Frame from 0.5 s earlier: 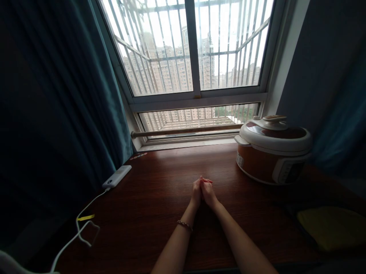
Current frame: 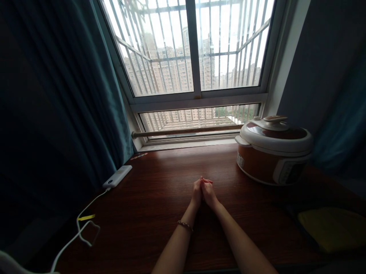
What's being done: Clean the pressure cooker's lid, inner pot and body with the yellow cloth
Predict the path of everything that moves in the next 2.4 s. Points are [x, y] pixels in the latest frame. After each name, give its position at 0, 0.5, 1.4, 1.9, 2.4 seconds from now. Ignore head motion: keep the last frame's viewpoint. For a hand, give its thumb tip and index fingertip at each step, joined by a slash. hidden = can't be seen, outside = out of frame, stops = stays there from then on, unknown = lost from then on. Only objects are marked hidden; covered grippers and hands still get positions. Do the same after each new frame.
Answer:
yellow cloth with dark trim: [333, 228] [333, 228] [333, 228] [254, 214] [241, 205]
left hand: [202, 178]/[210, 184] [202, 178]/[211, 184] [204, 182]/[214, 186] [235, 208]/[239, 202] [257, 226]/[253, 207]
right hand: [202, 180]/[200, 194] [202, 180]/[200, 194] [274, 219]/[277, 215] [232, 237]/[225, 239] [268, 236]/[260, 235]

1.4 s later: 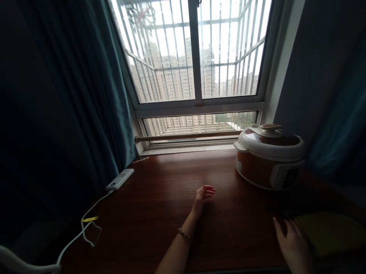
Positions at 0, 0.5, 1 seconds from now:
yellow cloth with dark trim: [329, 232] [251, 216] [240, 208]
left hand: [204, 185]/[213, 189] [233, 209]/[237, 204] [255, 228]/[251, 210]
right hand: [270, 221]/[274, 218] [230, 236]/[223, 239] [263, 236]/[257, 236]

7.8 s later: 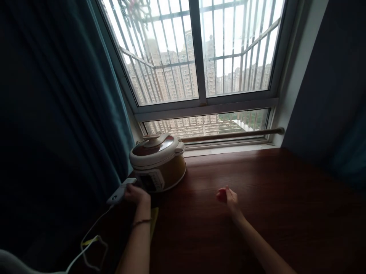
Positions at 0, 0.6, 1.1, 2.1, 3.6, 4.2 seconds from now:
left hand: [141, 174]/[149, 177] [225, 204]/[235, 207] [231, 208]/[238, 209] stops
right hand: [226, 186]/[219, 192] [222, 207]/[224, 222] stops

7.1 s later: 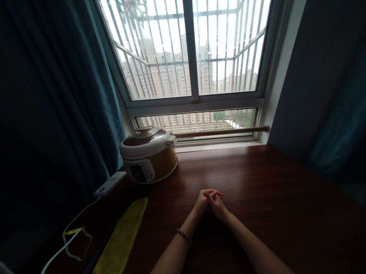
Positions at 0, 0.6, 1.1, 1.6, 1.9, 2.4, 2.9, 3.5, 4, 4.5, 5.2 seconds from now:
yellow cloth with dark trim: [121, 237] [121, 237] [121, 237] [121, 237] [121, 237] [121, 237] [121, 237] [121, 237] [121, 237] [121, 237] [143, 226]
left hand: [216, 192]/[221, 194] [216, 192]/[221, 194] [216, 192]/[221, 194] [216, 192]/[222, 194] [216, 192]/[222, 194] [216, 192]/[221, 195] [216, 192]/[221, 196] [216, 192]/[221, 194] [216, 192]/[221, 195] [209, 196]/[209, 188] [164, 236]/[157, 221]

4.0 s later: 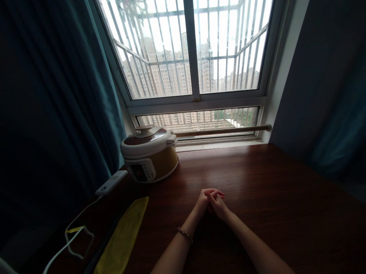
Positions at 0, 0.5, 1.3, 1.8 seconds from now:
yellow cloth with dark trim: [122, 237] [122, 237] [144, 225] [210, 234]
left hand: [217, 191]/[223, 194] [210, 195]/[209, 187] [165, 234]/[158, 220] [205, 268]/[209, 241]
right hand: [206, 193]/[208, 206] [210, 192]/[210, 209] [204, 197]/[207, 207] [204, 232]/[203, 216]

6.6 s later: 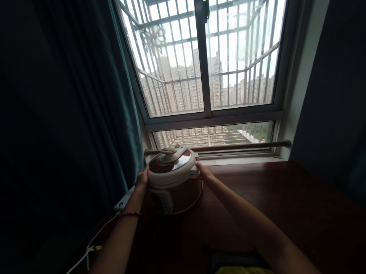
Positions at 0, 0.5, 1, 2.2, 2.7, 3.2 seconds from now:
white and brown pressure cooker: [174, 181] [205, 185] [224, 184] [218, 174] stops
right hand: [196, 163]/[196, 168] [232, 167]/[232, 173] unknown

